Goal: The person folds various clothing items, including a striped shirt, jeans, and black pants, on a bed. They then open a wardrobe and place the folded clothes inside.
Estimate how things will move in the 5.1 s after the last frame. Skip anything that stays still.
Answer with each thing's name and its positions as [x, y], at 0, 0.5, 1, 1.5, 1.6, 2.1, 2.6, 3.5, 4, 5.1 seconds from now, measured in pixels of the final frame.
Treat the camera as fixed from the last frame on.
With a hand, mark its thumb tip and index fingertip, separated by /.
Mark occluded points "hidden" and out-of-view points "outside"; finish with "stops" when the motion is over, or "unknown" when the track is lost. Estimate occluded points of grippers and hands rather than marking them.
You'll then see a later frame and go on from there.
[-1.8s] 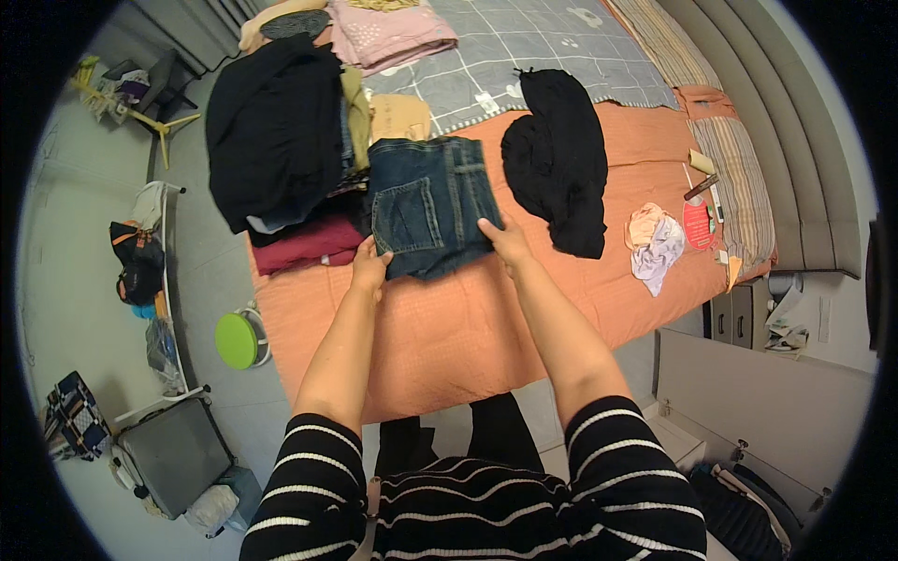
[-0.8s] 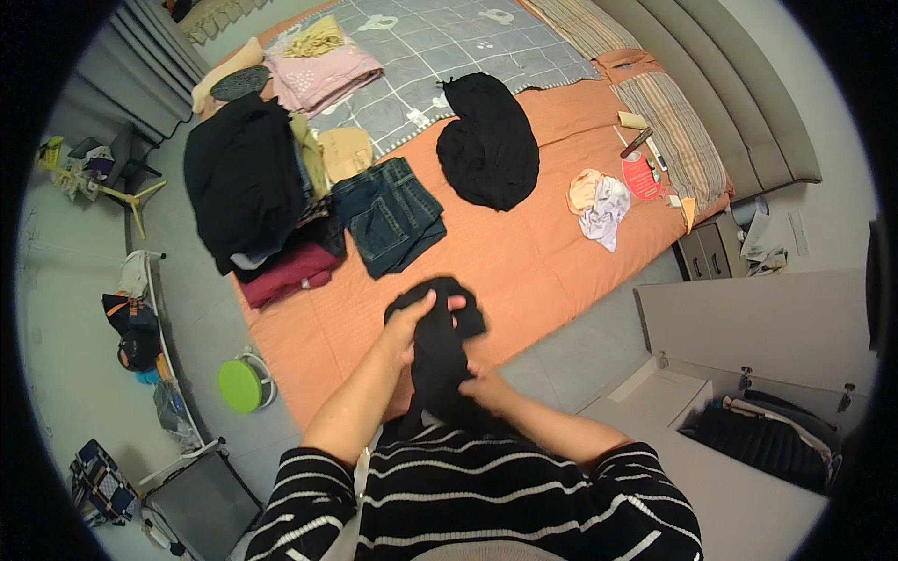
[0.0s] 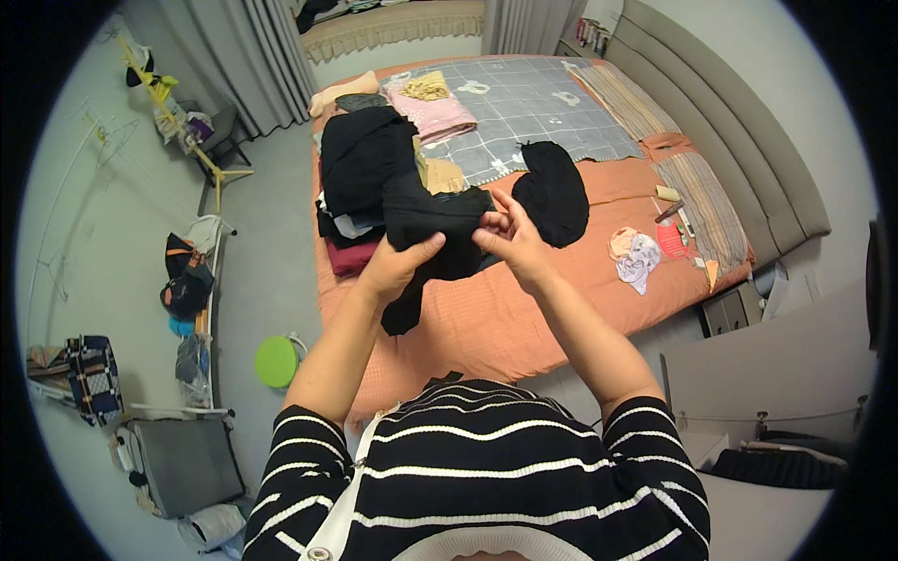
black graphic T-shirt: [432, 236] [421, 257] [453, 190] [416, 301] [416, 307] [411, 297] [457, 286] [660, 250] [571, 198] [480, 255]
left hand: [441, 238]/[446, 217] [367, 193]/[364, 175] [329, 196]/[322, 185] [334, 370]/[336, 356] [335, 378]/[336, 364] [327, 386]/[326, 373] [334, 368]/[329, 357] [566, 227]/[561, 218] [487, 102]/[480, 91] [352, 182]/[365, 184]
right hand: [478, 233]/[489, 194] [488, 188]/[488, 188] [613, 154]/[606, 148] [423, 386]/[433, 386] [433, 393]/[433, 393] [438, 261]/[433, 250] [567, 266]/[575, 269] [777, 231]/[772, 236] [676, 195]/[685, 179] [601, 152]/[578, 164]

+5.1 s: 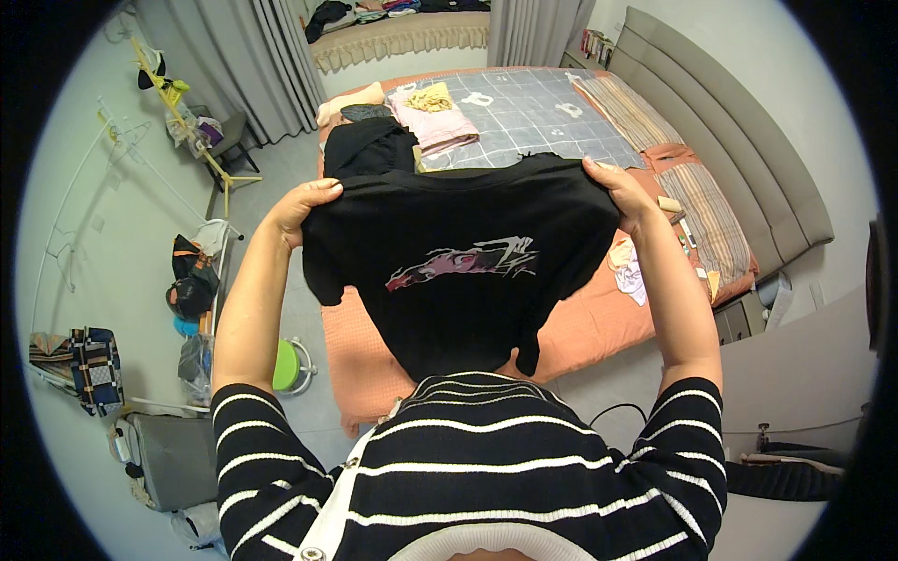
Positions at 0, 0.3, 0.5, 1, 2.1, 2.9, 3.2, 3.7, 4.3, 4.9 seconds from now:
black graphic T-shirt: [460, 259] [470, 246] [440, 233] [413, 248] [409, 199] [341, 217] [362, 216] [372, 201] [386, 176] [491, 208]
left hand: [344, 189]/[356, 191] [341, 184]/[343, 182] [311, 159]/[317, 163] [366, 153]/[379, 156] [358, 127]/[361, 117] [322, 140]/[328, 127] [336, 141]/[339, 130] [335, 125]/[336, 117] [301, 104]/[303, 100] [448, 130]/[443, 124]
right hand: [585, 158]/[563, 171] [593, 159]/[577, 172] [507, 178]/[493, 184] [425, 209]/[421, 195] [484, 241]/[477, 223] [406, 256]/[411, 236] [402, 254]/[397, 218] [456, 263]/[468, 255] [515, 188]/[541, 193] [619, 213]/[641, 220]

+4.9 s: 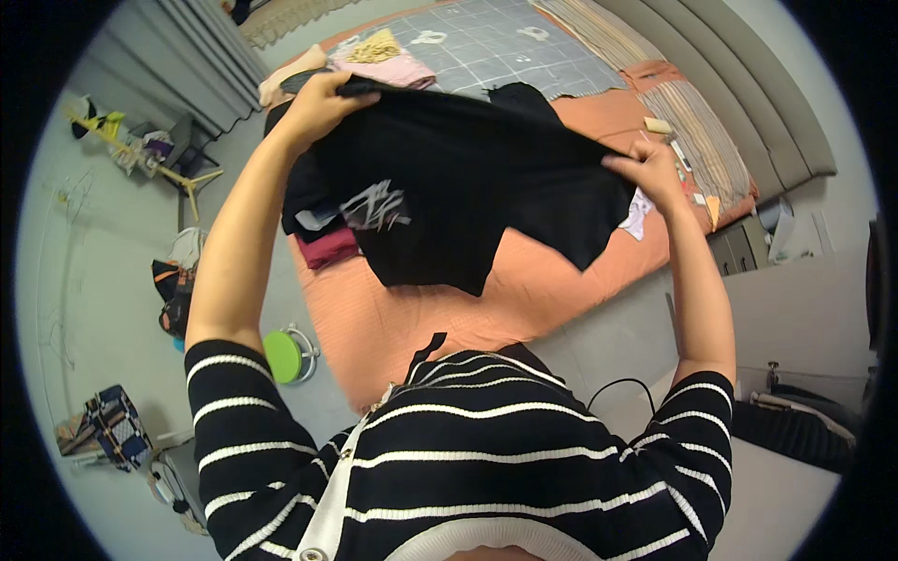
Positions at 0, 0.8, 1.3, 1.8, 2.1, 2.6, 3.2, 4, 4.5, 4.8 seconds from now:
black graphic T-shirt: [449, 182] [470, 262] [444, 298] [446, 294] [452, 297] [452, 293] [453, 290] [454, 291] [412, 314] [402, 325]
left hand: [376, 99]/[371, 92] [383, 309]/[387, 308] [365, 367]/[366, 366] [377, 382]/[377, 382] [377, 373]/[365, 369] [383, 365]/[379, 371] [381, 369]/[381, 368] [388, 354]/[381, 349] [361, 361]/[352, 354] [363, 365]/[353, 356]
right hand: [610, 163]/[638, 171] [528, 368]/[521, 358] [480, 393]/[471, 389] [385, 355]/[379, 347] [430, 381]/[421, 373] [415, 327]/[413, 314] [400, 357]/[400, 331] [524, 251]/[542, 239] [463, 290]/[460, 268] [413, 349]/[407, 326]

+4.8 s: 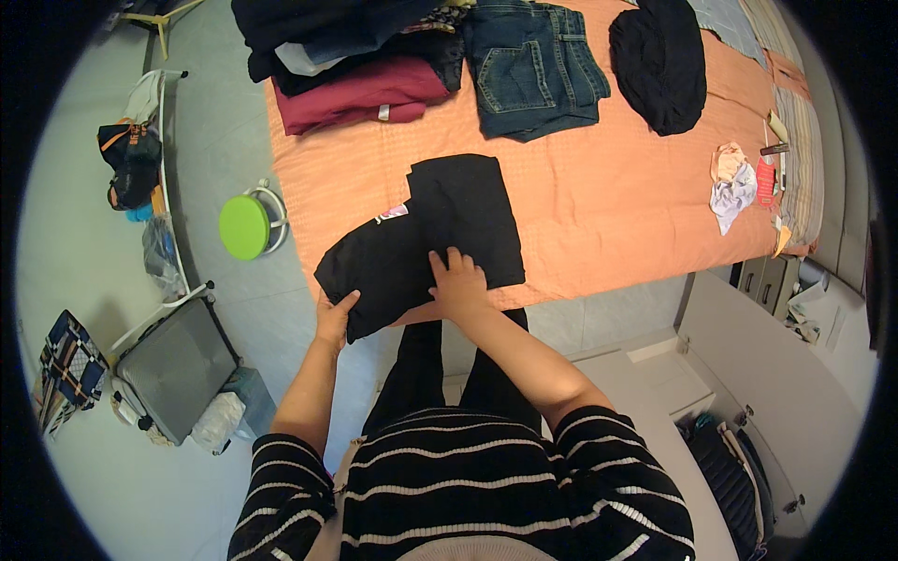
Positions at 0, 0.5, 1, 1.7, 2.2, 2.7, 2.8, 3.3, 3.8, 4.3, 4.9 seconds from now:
black graphic T-shirt: [424, 241] [482, 223] [476, 225] [467, 233] [483, 239] [527, 65] stops
black drawstring pants: [658, 65] [658, 65] [658, 65] [658, 65] [658, 65] [658, 65] [658, 65] [658, 65] [637, 191] [611, 202] [574, 257]
left hand: [358, 293]/[343, 272] [480, 292]/[462, 246] [425, 217]/[404, 215] [433, 253]/[440, 246] [444, 211]/[446, 208] [509, 86]/[485, 44] [524, 100]/[527, 62] [522, 78]/[512, 46] [604, 145]/[636, 169] [587, 297]/[612, 222] [522, 344]/[530, 313]
right hand: [435, 283]/[433, 248] [534, 215]/[513, 219] [506, 243]/[506, 218] [512, 241]/[527, 241] [518, 245]/[511, 231] [566, 89]/[601, 69] [542, 100]/[562, 65] [635, 108]/[648, 90] [684, 282]/[685, 266] [658, 334]/[651, 275] [661, 372]/[668, 346]

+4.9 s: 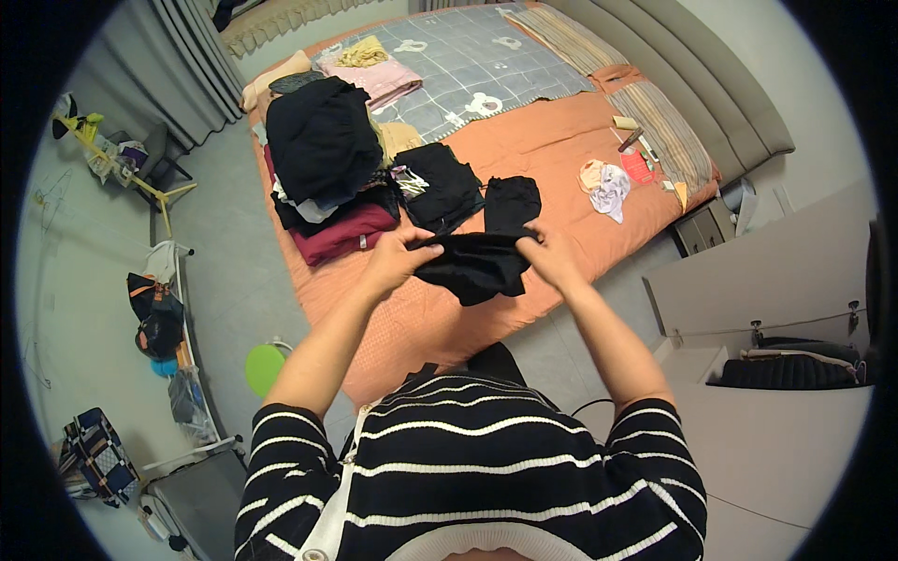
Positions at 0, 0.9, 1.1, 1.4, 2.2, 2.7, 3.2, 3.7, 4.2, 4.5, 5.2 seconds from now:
black drawstring pants: [480, 255] [415, 153] [414, 183] [411, 193] [430, 204] [466, 153] [564, 101] [693, 218] [710, 328] [714, 346] [693, 344]
left hand: [439, 251]/[439, 243] [251, 113]/[260, 88] [272, 153]/[283, 120] [313, 174]/[314, 149] [313, 177]/[317, 170] [333, 77]/[357, 67] [424, 7]/outside [703, 120]/[702, 120] [772, 241]/[780, 248] [779, 284]/[778, 279] [780, 297]/[781, 298]
right hand: [520, 243]/[523, 238] [547, 87]/[529, 64] [478, 141]/[458, 137] [500, 132]/[490, 123] [532, 180]/[517, 178] [573, 120]/[583, 138] [788, 79]/[788, 52] unknown

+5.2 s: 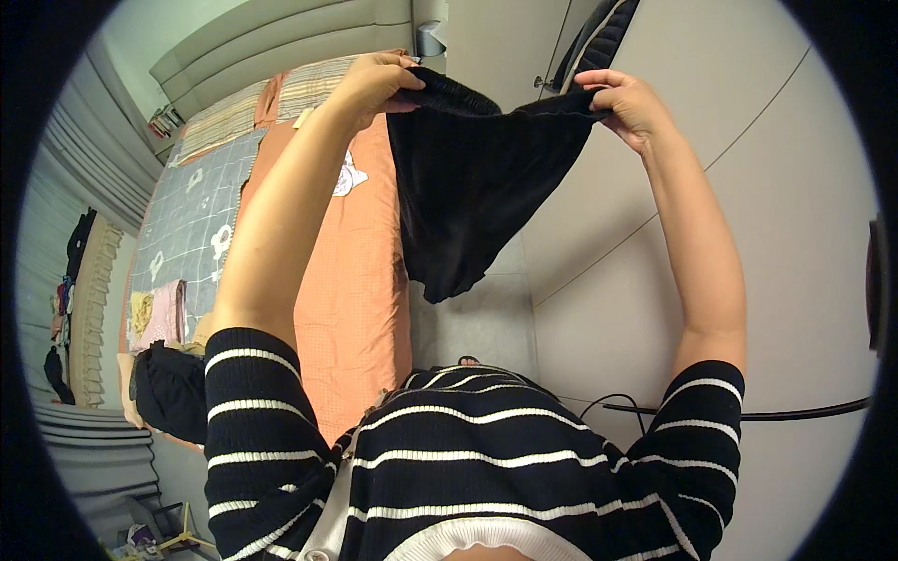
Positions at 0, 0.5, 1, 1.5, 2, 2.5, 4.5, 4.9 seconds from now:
black drawstring pants: [474, 175] [475, 180] [488, 215] [475, 232] [467, 165] [545, 126] [346, 148] [271, 88]
left hand: [412, 80]/[420, 76] [354, 87]/[364, 81] [394, 154]/[393, 141] [477, 121]/[484, 89] [364, 200]/[370, 223] [457, 188]/[474, 198] [280, 163]/[265, 167] [203, 130]/[197, 134]
right hand: [592, 101]/[577, 79] [625, 108]/[607, 99] [599, 160]/[602, 148] [510, 159]/[508, 132] [510, 57]/[511, 36] [623, 12]/outside outside unknown

